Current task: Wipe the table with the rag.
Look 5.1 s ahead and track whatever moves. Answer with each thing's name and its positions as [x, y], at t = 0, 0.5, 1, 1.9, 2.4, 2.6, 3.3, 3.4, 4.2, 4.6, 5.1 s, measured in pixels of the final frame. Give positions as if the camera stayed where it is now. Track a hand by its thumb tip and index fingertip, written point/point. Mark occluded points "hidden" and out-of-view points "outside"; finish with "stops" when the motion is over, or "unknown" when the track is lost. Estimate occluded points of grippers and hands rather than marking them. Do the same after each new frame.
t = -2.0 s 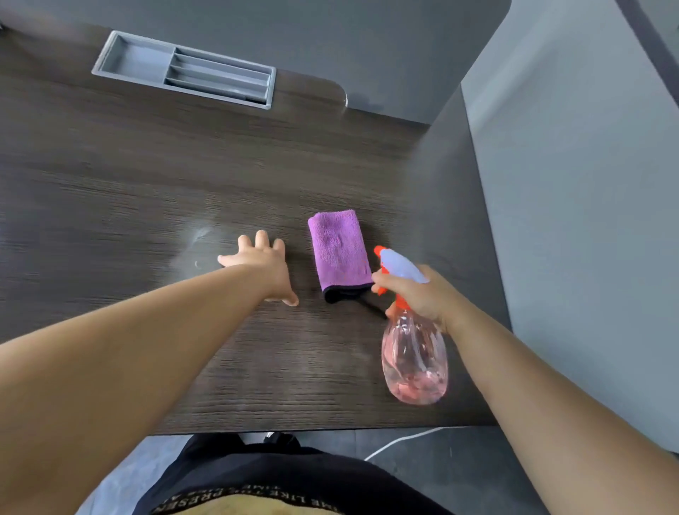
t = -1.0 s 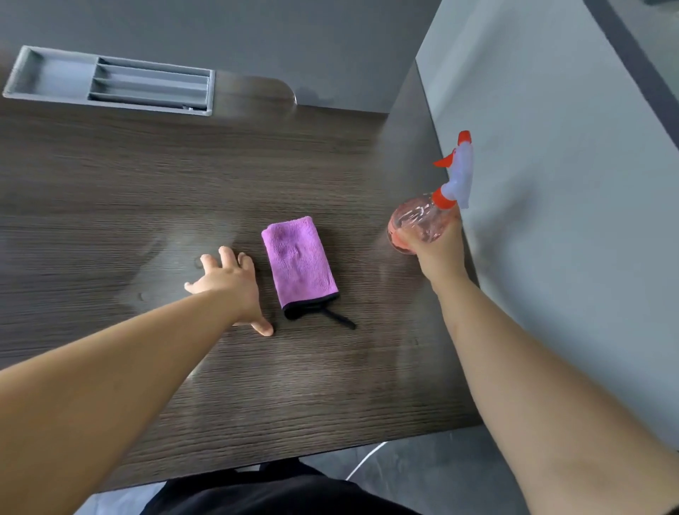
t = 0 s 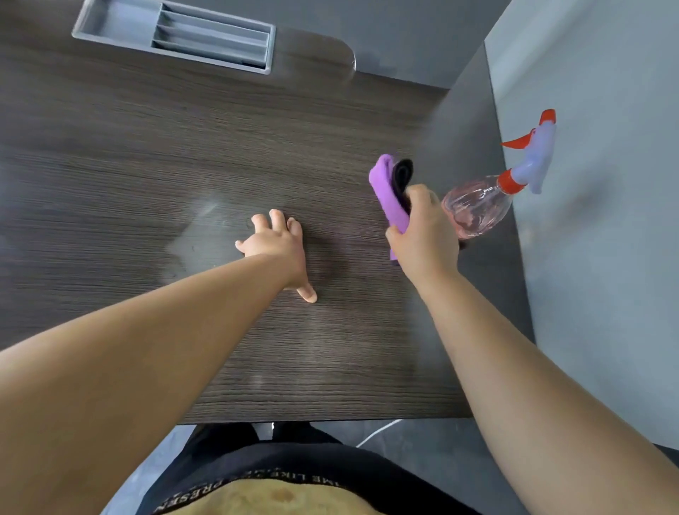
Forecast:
purple rag with black trim: [394, 200] [353, 254] [353, 266] [396, 249] [356, 243] [386, 240] [336, 221] [361, 213] [325, 161] [335, 131] [302, 114]
left hand: [317, 302]/[289, 222] [318, 301]/[288, 223] [317, 303]/[288, 224] [317, 301]/[289, 219] [299, 274]/[289, 221] [285, 243]/[288, 213] [271, 225]/[260, 161] [270, 226]/[258, 164] [272, 200]/[256, 164] [259, 181]/[241, 116] [259, 181]/[242, 119]
right hand: [400, 223]/[407, 197] [328, 276]/[344, 227] [365, 290]/[366, 272] [365, 244]/[386, 215] [328, 246]/[335, 214] [362, 244]/[364, 214] [309, 236]/[308, 204] [339, 225]/[335, 197] [300, 174]/[301, 143] [309, 129]/[321, 104] [278, 129]/[278, 99]

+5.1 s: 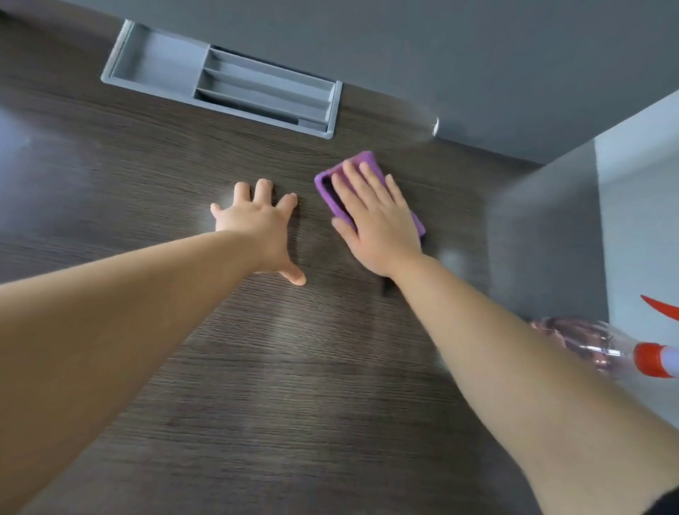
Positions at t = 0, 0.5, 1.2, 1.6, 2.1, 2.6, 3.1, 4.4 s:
purple rag with black trim: [368, 202] [373, 217] [359, 254] [362, 223] [291, 188] [262, 262] [275, 351] outside
left hand: [307, 284]/[293, 195] [306, 284]/[291, 196] [250, 243]/[256, 203] [220, 280]/[185, 207] [222, 279]/[184, 215] [221, 278]/[186, 213] [213, 288]/[189, 249] [208, 487]/[204, 428]
right hand: [335, 215]/[339, 174] [346, 232]/[337, 196] [317, 243]/[347, 207] [321, 203]/[356, 173] [247, 182]/[273, 142] [226, 283]/[230, 236] [242, 386]/[237, 333] outside/[263, 478]

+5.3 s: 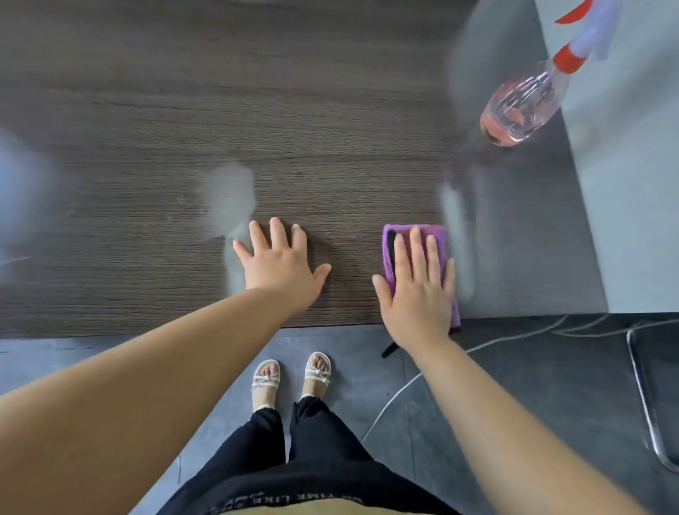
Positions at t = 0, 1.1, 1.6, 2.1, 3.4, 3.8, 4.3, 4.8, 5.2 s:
purple rag with black trim: [420, 275] [325, 249] [275, 210] [289, 226] [186, 235] [210, 185] [204, 143] [202, 100] [230, 57]
left hand: [328, 258]/[294, 221] [149, 262]/[110, 200] [148, 266]/[112, 202] [146, 271]/[112, 201] [78, 256]/[105, 207] [91, 229]/[98, 199] [116, 137]/[96, 109] [143, 126]/[113, 92] [143, 126]/[114, 93]
right hand: [379, 276]/[400, 245] [293, 259]/[295, 223] [243, 221]/[245, 186] [255, 237]/[264, 202] [150, 260]/[154, 219] [164, 181]/[188, 143] [162, 157]/[177, 118] [167, 120]/[174, 86] [194, 55]/[206, 20]

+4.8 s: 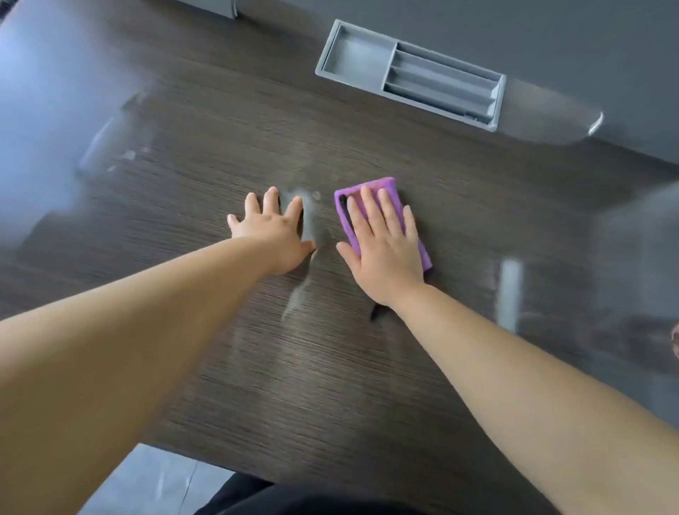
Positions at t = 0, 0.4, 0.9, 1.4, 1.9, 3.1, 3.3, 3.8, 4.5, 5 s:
purple rag with black trim: [380, 227] [417, 186] [384, 158] [331, 166] [316, 155] [260, 125] [311, 103] [323, 128] [246, 99] [308, 106]
left hand: [315, 238]/[296, 193] [315, 238]/[296, 193] [315, 238]/[296, 191] [278, 202]/[275, 182] [245, 230]/[216, 157] [244, 226]/[216, 159] [245, 226]/[217, 159] [220, 211]/[203, 160] [205, 160]/[199, 136] [248, 134]/[240, 112]
right hand: [341, 241]/[354, 202] [383, 176]/[406, 143] [346, 155]/[368, 119] [297, 184]/[302, 146] [289, 178]/[285, 144] [225, 142]/[231, 104] [281, 112]/[285, 80] [287, 121]/[306, 87] [211, 110]/[218, 70] [272, 110]/[282, 73]

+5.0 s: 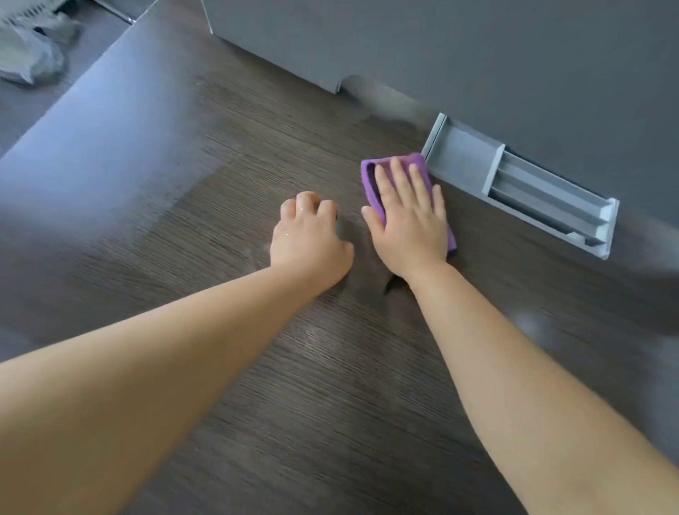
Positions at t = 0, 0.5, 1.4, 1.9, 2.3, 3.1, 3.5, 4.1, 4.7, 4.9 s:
purple rag with black trim: [406, 205] [460, 194] [465, 147] [469, 158] [465, 164] [466, 176] [480, 189] [484, 192] [562, 223] [531, 216]
left hand: [340, 234]/[332, 202] [396, 203]/[400, 159] [411, 188]/[422, 150] [416, 187]/[425, 152] [413, 188]/[424, 154] [416, 188]/[422, 153] [419, 190]/[422, 153] [419, 192]/[422, 153] [467, 219]/[471, 177] [471, 221]/[471, 180]
right hand: [367, 203]/[383, 163] [423, 181]/[451, 152] [436, 146]/[460, 126] [437, 159]/[465, 136] [439, 168]/[454, 143] [446, 183]/[435, 160] [444, 189]/[459, 156] [443, 190]/[472, 157] [527, 219]/[558, 198] [492, 198]/[517, 180]

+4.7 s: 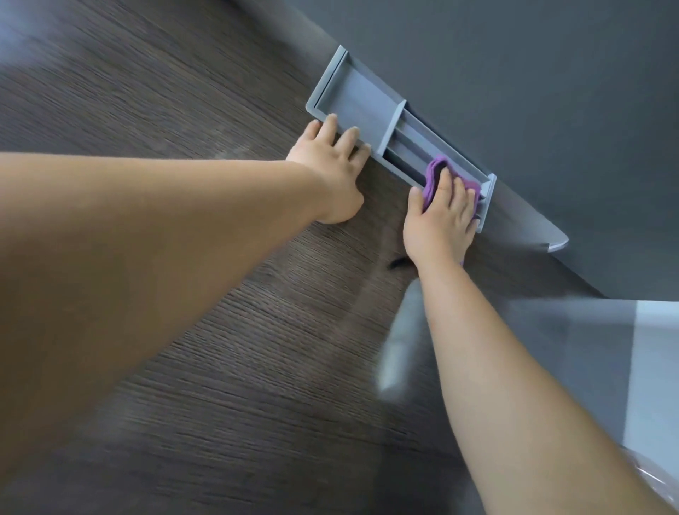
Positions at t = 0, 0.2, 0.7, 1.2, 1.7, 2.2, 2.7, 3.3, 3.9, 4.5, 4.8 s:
purple rag with black trim: [449, 194] [423, 184] [427, 188] [446, 201] [482, 218] [464, 186] [427, 159] [443, 166] [470, 184] [450, 172] [445, 170]
left hand: [359, 181]/[368, 132] [363, 183]/[368, 136] [362, 182]/[367, 134] [368, 186]/[367, 135] stops
right hand: [419, 187]/[448, 168] [387, 160]/[414, 144] [398, 164]/[414, 147] [415, 177]/[442, 162] [460, 201]/[487, 189] [444, 174]/[470, 161] [410, 145]/[429, 128] [424, 156]/[443, 137] [451, 175]/[472, 160] [428, 163]/[454, 144] [419, 163]/[448, 142]

